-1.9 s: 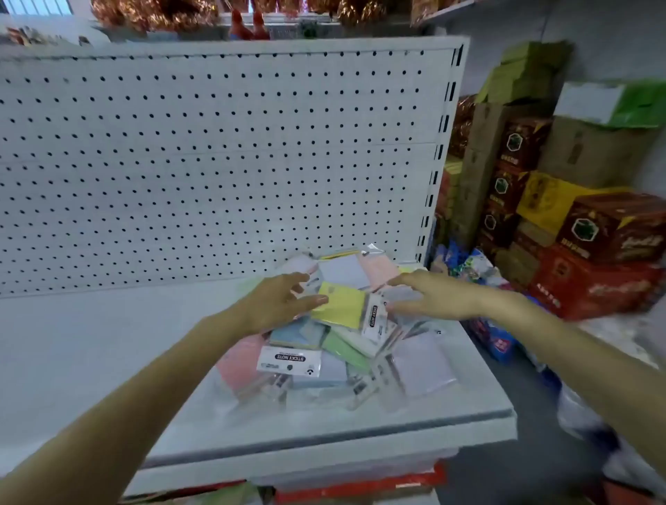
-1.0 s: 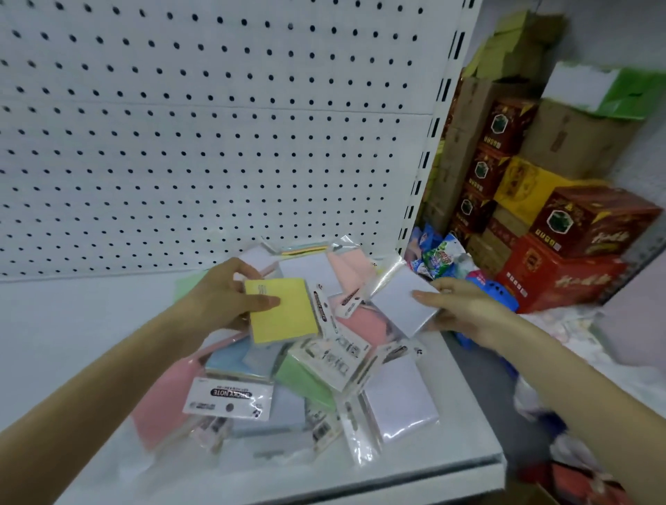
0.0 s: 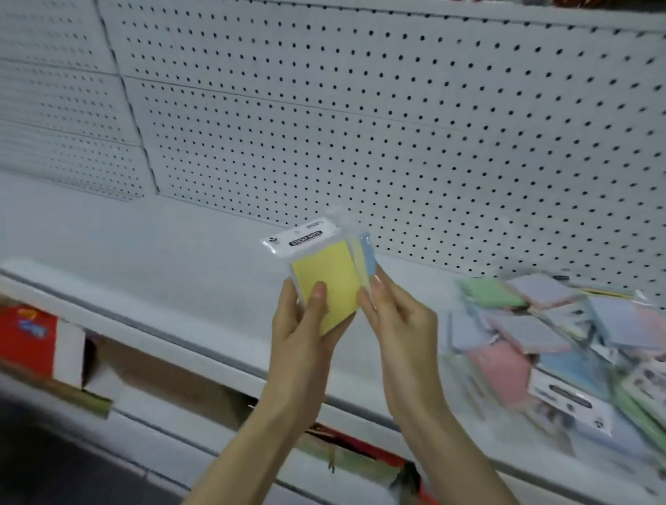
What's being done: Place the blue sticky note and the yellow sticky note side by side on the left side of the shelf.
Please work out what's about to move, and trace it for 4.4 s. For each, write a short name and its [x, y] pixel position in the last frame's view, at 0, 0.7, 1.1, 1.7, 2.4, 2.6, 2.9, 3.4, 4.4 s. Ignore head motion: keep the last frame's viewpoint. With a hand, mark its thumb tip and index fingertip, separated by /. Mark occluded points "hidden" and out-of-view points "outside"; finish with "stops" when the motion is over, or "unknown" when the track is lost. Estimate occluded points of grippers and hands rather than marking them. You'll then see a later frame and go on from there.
yellow sticky note pack with white header: [324, 278] [81, 281] [108, 240] [101, 195] [61, 175] [68, 180] [77, 169] [169, 190] [171, 176]
blue sticky note pack in clear wrapper: [365, 260] [158, 252] [177, 237] [183, 223] [196, 194] [198, 194] [185, 188] stops
left hand: [322, 285]/[331, 262] [129, 264]/[149, 252] [140, 229]/[152, 226] [120, 206]/[124, 200] [77, 193]/[92, 186] [84, 198]/[93, 189] [96, 187]/[108, 181] [162, 200]/[170, 185] [168, 205]/[185, 192]
right hand: [372, 278]/[360, 260] [120, 281]/[105, 269] [176, 243]/[187, 215] [180, 225]/[184, 218] [186, 194]/[193, 190] [187, 193]/[197, 191] [180, 190]/[183, 191] [199, 217]/[207, 209] [211, 209]/[216, 186]

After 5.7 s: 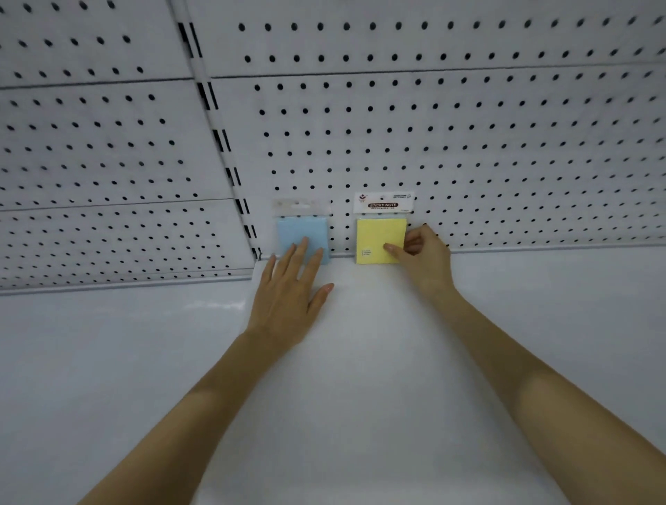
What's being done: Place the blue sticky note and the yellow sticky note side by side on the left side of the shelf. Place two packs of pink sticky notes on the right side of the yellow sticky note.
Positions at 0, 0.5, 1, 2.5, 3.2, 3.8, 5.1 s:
pale pink sticky note pack in clear wrapper: hidden outside outside outside outside outside [497, 470]
pink sticky note pack with white header: hidden hidden outside outside outside outside [566, 321]
left hand: [328, 282]/[315, 252] [568, 315]/[528, 264] outside outside outside outside [474, 473]/[461, 445]
right hand: [386, 244]/[403, 240] outside/[659, 267] outside outside outside outside [570, 311]/[550, 291]

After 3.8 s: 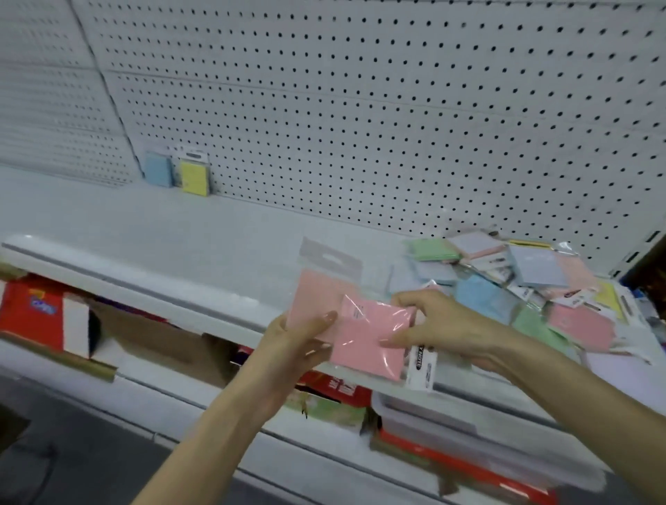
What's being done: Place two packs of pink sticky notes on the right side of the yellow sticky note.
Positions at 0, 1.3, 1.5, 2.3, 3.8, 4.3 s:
pale pink sticky note pack in clear wrapper: [321, 303] [84, 217] [112, 202] [162, 197] [247, 206] [282, 198]
pink sticky note pack with white header: [377, 339] [202, 207] [226, 195] [240, 188] stops
left hand: [341, 316]/[344, 307] [77, 217]/[85, 212] [112, 208]/[111, 197] [160, 208]/[156, 183] [221, 201]/[230, 187] [231, 189]/[230, 178]
right hand: [373, 342]/[380, 325] [204, 204]/[215, 200] [233, 192]/[236, 185] [237, 194]/[251, 184] [254, 211]/[260, 206] [289, 202]/[294, 197]

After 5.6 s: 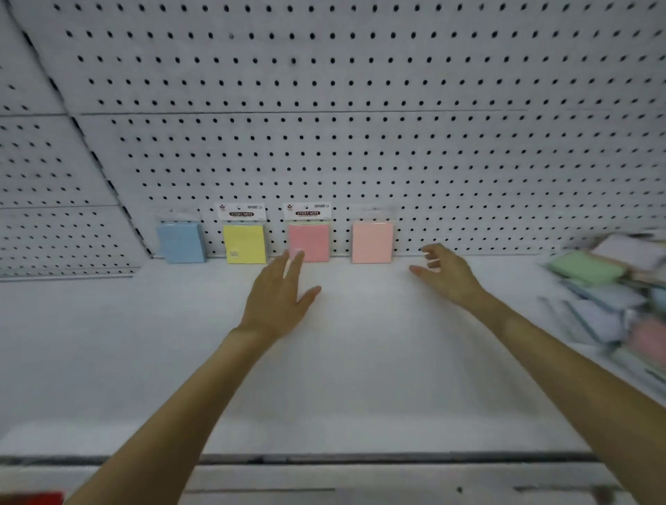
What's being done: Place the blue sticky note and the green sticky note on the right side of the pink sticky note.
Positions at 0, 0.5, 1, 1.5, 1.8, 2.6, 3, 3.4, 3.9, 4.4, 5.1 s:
green sticky note pack in clear wrapper: hidden outside outside outside outside outside outside outside outside [442, 302] [247, 299]
blue sticky note pack with white header: hidden outside outside outside outside outside outside outside [661, 307] [350, 329] [123, 353]
left hand: [317, 283]/[298, 246] [452, 424]/[411, 353] outside/[621, 317] outside/[659, 300] outside/[660, 292] outside/[661, 293] outside/[648, 298] outside/[652, 309] [645, 297]/[634, 287] [345, 334]/[334, 280] [116, 373]/[109, 332]
right hand: [411, 266]/[421, 250] [606, 406]/[589, 355] outside outside outside outside outside outside outside [453, 310]/[444, 287] [257, 305]/[257, 285]

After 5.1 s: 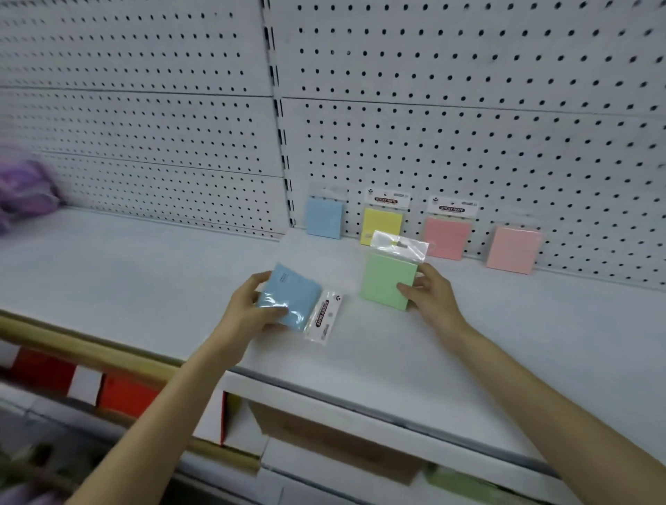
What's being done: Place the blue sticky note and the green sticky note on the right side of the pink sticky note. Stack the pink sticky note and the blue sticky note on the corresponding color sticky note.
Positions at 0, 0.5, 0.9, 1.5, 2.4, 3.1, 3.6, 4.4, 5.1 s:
green sticky note pack in clear wrapper: [389, 279] [482, 283] [602, 280] [594, 261] stops
blue sticky note pack with white header: [296, 300] [394, 268] [498, 267] [498, 269] [421, 262] [314, 221] [319, 218] stops
left hand: [291, 315]/[283, 280] [388, 283]/[378, 269] [488, 280]/[480, 275] [480, 282]/[491, 270] [402, 273]/[406, 262] [301, 230]/[299, 221] [306, 223]/[300, 215] [472, 273]/[454, 241] outside
right hand: [399, 286]/[402, 268] [495, 293]/[500, 276] [613, 290]/[625, 274] [605, 270]/[624, 263] [436, 273]/[445, 267] [321, 233]/[329, 225] [330, 230]/[340, 224] [584, 327]/[591, 285] outside

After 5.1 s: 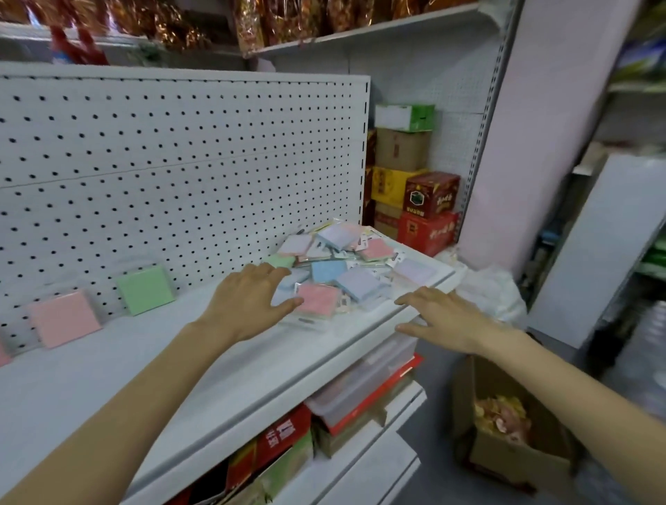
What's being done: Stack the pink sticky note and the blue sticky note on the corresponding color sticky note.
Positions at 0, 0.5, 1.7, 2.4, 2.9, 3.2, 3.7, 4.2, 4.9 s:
pink sticky note pack with white header: [377, 249] [377, 249] [392, 234] [286, 302] [65, 426] outside outside outside outside
blue sticky note pack in clear wrapper: [359, 282] [359, 282] [360, 272] [245, 338] outside outside outside outside outside
left hand: [305, 296]/[289, 268] [358, 271]/[339, 266] [355, 269]/[343, 275] [225, 331]/[238, 326] outside outside outside outside outside
right hand: [395, 324]/[393, 298] [398, 264]/[395, 255] [393, 238]/[386, 236] [289, 311]/[276, 300] [92, 422]/[71, 404] outside outside outside outside

